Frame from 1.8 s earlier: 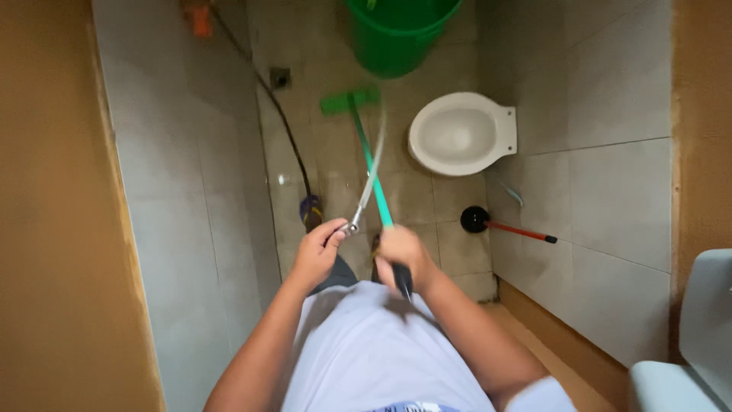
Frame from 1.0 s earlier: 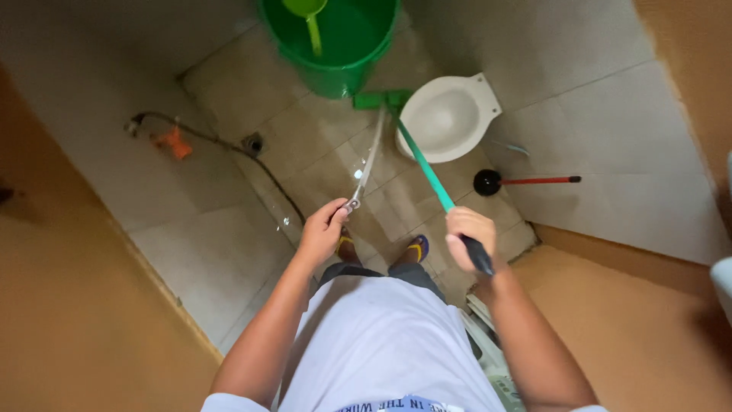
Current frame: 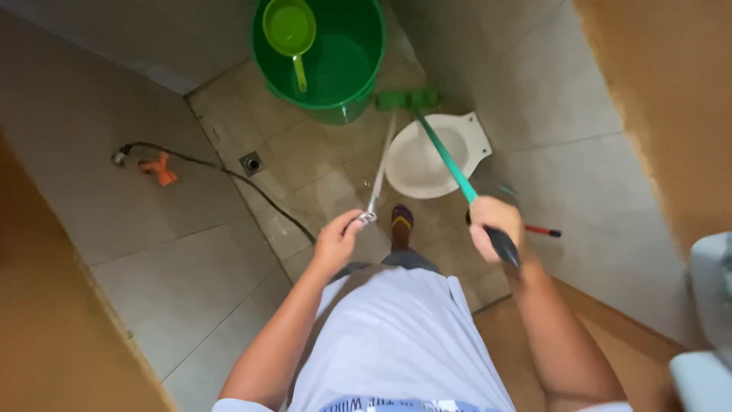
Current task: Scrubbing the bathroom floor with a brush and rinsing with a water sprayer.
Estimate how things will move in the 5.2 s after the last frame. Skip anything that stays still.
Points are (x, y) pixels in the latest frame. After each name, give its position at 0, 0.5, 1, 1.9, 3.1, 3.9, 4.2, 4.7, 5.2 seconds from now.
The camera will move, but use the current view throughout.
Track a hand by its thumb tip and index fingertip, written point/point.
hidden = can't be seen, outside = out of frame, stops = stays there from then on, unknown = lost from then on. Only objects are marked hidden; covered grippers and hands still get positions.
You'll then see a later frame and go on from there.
green long-handled floor brush: (451, 167) (479, 154) (478, 140) (481, 148) (489, 160) (506, 125) (504, 140) (448, 149) (403, 101)
chrome water sprayer with black hose: (365, 219) (442, 175) (448, 161) (472, 134) (462, 158) (429, 175) (417, 175) (395, 191) (334, 185)
left hand: (359, 222)/(358, 212) (436, 183)/(433, 172) (444, 165)/(441, 156) (468, 141)/(464, 132) (460, 164)/(456, 157) (424, 180)/(422, 173) (413, 182)/(407, 174) (390, 198)/(388, 189) (326, 189)/(330, 179)
right hand: (476, 230)/(479, 231) (500, 237)/(510, 238) (486, 213)/(494, 217) (499, 225)/(503, 225) (500, 227)/(508, 225) (544, 165)/(550, 168) (536, 181)/(542, 186) (436, 202)/(448, 202) (394, 112)/(396, 122)

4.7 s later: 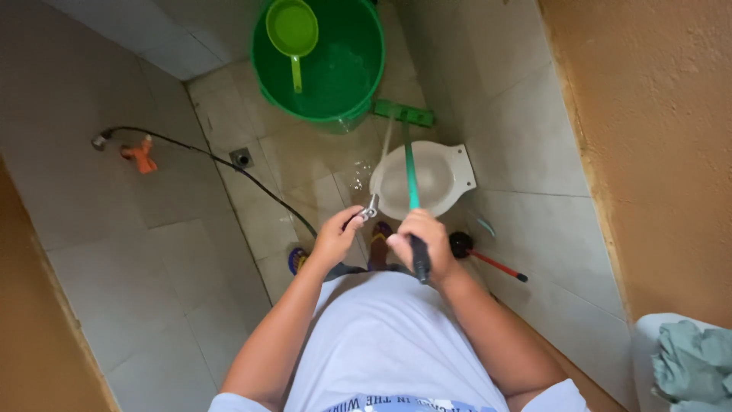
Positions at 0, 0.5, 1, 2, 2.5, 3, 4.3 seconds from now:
green long-handled floor brush: (413, 187) (379, 130) (290, 119) (304, 154) (344, 188) (371, 254) (305, 271)
chrome water sprayer with black hose: (367, 213) (305, 201) (233, 173) (251, 183) (258, 198) (281, 257) (237, 291)
left hand: (360, 219)/(361, 209) (296, 204)/(302, 194) (228, 175)/(237, 177) (241, 182)/(250, 176) (247, 201)/(256, 194) (275, 262)/(280, 252) (235, 297)/(230, 288)
right hand: (395, 237)/(406, 239) (370, 139)/(370, 149) (248, 126)/(250, 133) (283, 170)/(287, 180) (355, 239)/(359, 244) (425, 319)/(426, 321) (372, 334)/(371, 328)

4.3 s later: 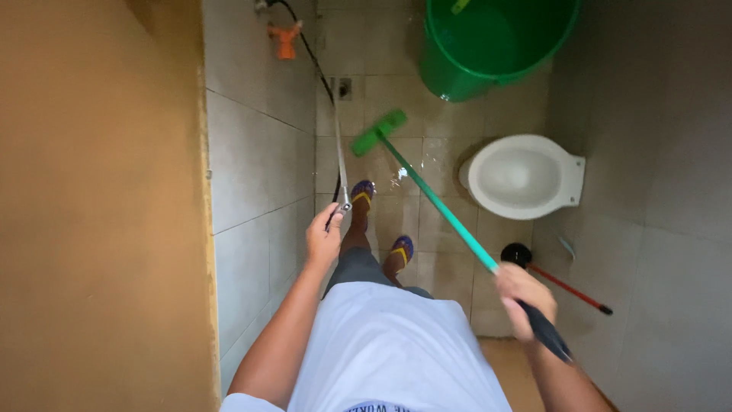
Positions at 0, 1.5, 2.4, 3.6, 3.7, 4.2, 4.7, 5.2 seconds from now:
green long-handled floor brush: (446, 214) (450, 243) (402, 241) (353, 203) (348, 196) (329, 172) (338, 128) (377, 58)
chrome water sprayer with black hose: (342, 209) (363, 168) (330, 193) (284, 185) (283, 187) (265, 194) (260, 142) (308, 92)
left hand: (340, 214)/(335, 204) (358, 175)/(353, 163) (325, 203)/(324, 187) (274, 196)/(286, 179) (274, 200)/(287, 185) (256, 208)/(270, 193) (249, 151)/(274, 153) (303, 96)/(308, 92)
right hand: (505, 301)/(504, 295) (507, 333)/(507, 333) (421, 283)/(425, 283) (348, 233)/(362, 217) (335, 223)/(350, 204) (325, 174)/(319, 169) (328, 124)/(325, 118) (374, 61)/(372, 59)

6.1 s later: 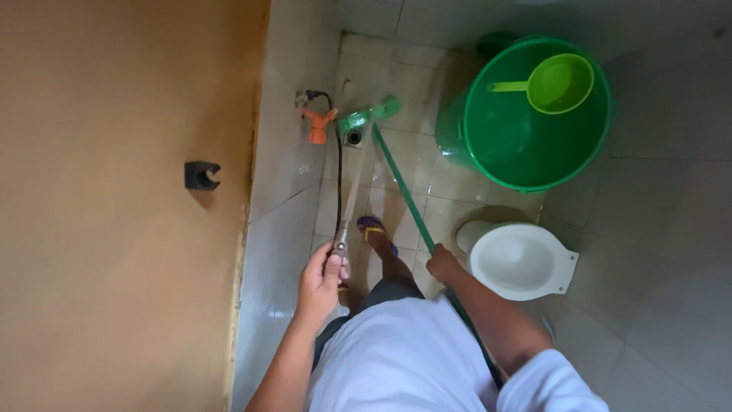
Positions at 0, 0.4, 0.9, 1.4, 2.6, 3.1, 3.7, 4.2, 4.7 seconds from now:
green long-handled floor brush: (426, 235) (421, 197) (428, 217) (431, 240) (457, 250) (460, 258) (454, 250) (393, 179) (374, 183)
chrome water sprayer with black hose: (340, 247) (321, 268) (319, 281) (322, 296) (344, 280) (362, 262) (380, 242) (340, 233) (329, 245)
left hand: (338, 257)/(340, 244) (319, 278)/(322, 266) (316, 288)/(317, 276) (319, 304)/(317, 291) (342, 288)/(344, 277) (358, 267)/(361, 254) (373, 250)/(373, 238) (339, 239)/(340, 228) (327, 253)/(326, 242)
right hand: (432, 259)/(437, 254) (424, 219)/(425, 214) (426, 232)/(433, 231) (432, 253)/(441, 248) (460, 262)/(465, 256) (467, 278)/(471, 276) (459, 267)/(462, 270) (388, 179)/(385, 185) (361, 209)/(362, 211)

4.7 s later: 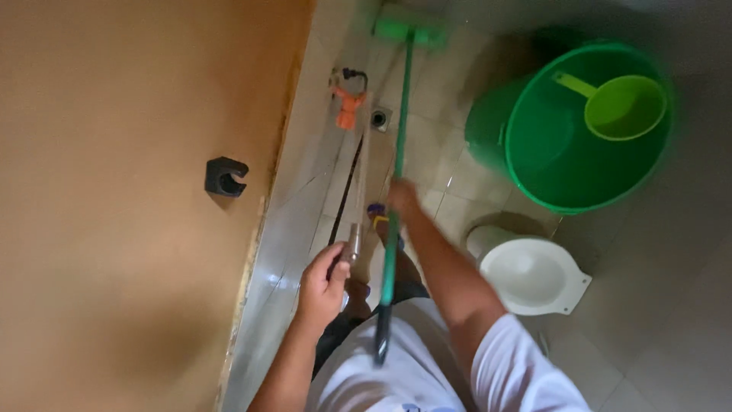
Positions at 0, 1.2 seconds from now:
green long-handled floor brush: (398, 177) (424, 277)
chrome water sprayer with black hose: (350, 251) (333, 322)
left hand: (347, 261)/(346, 246) (329, 333)/(324, 316)
right hand: (379, 203)/(379, 205) (437, 310)/(443, 312)

